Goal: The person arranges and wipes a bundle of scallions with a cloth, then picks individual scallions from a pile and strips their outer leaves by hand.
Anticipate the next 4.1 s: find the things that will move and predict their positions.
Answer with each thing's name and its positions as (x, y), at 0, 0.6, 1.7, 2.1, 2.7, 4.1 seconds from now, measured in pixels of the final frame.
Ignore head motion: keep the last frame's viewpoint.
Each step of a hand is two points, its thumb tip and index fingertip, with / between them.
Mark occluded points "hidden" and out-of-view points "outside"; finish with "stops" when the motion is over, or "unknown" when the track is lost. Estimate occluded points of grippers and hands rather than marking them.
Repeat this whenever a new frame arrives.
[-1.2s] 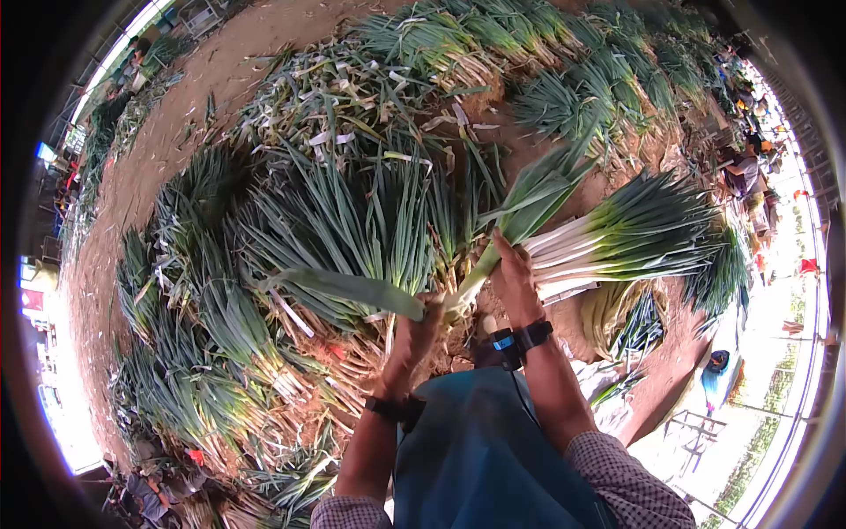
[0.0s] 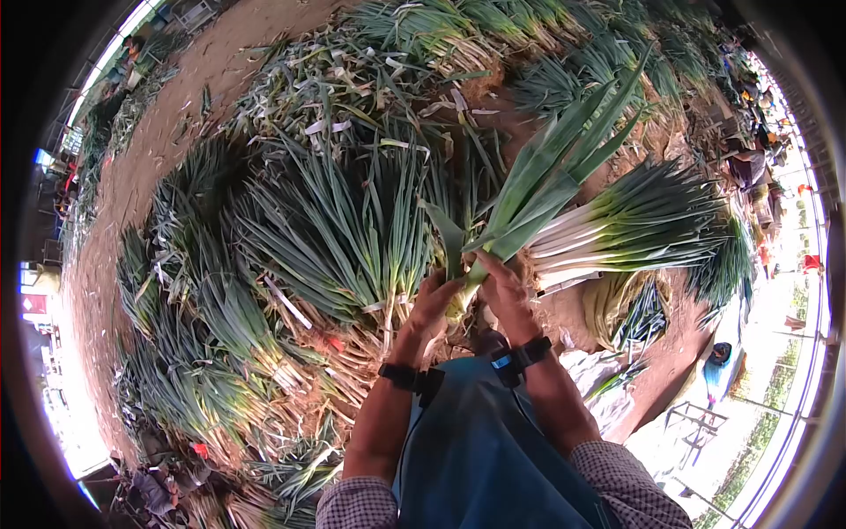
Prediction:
large scallion with white stalk: (492, 257) (512, 255) (519, 228) (598, 132) (595, 205) (486, 234)
outer scallion leaf: (448, 238) (385, 261) (406, 349) (397, 440) hidden hidden
left hand: (462, 282)/(464, 274) (418, 270)/(426, 275) (401, 398)/(400, 392) (382, 474)/(375, 483) (404, 229)/(370, 172) (427, 308)/(410, 289)
right hand: (483, 263)/(480, 251) (516, 249)/(510, 239) (527, 194)/(526, 199) (600, 128)/(610, 102) (613, 181)/(605, 178) (494, 210)/(478, 195)

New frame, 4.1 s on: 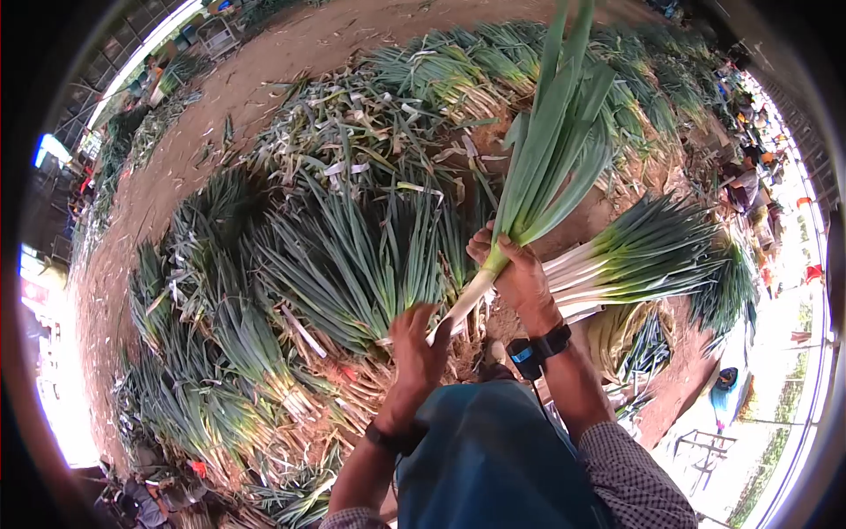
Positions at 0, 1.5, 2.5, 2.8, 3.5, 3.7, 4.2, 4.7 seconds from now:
large scallion with white stalk: (498, 258) (493, 288) (516, 253) (541, 245) (566, 256) (583, 255) (610, 264) (669, 267)
left hand: (448, 322)/(434, 305) (450, 329)/(447, 324) (415, 386)/(418, 374) (391, 379)/(413, 352) (426, 352)/(425, 344) (438, 352)/(439, 350) (501, 352)/(491, 318) (569, 337)/(573, 327)
right hand: (505, 237)/(492, 226) (526, 249)/(492, 259) (530, 225)/(531, 220) (550, 222)/(554, 218) (589, 233)/(589, 229) (602, 239)/(595, 237) (630, 248)/(610, 235) (715, 249)/(693, 217)

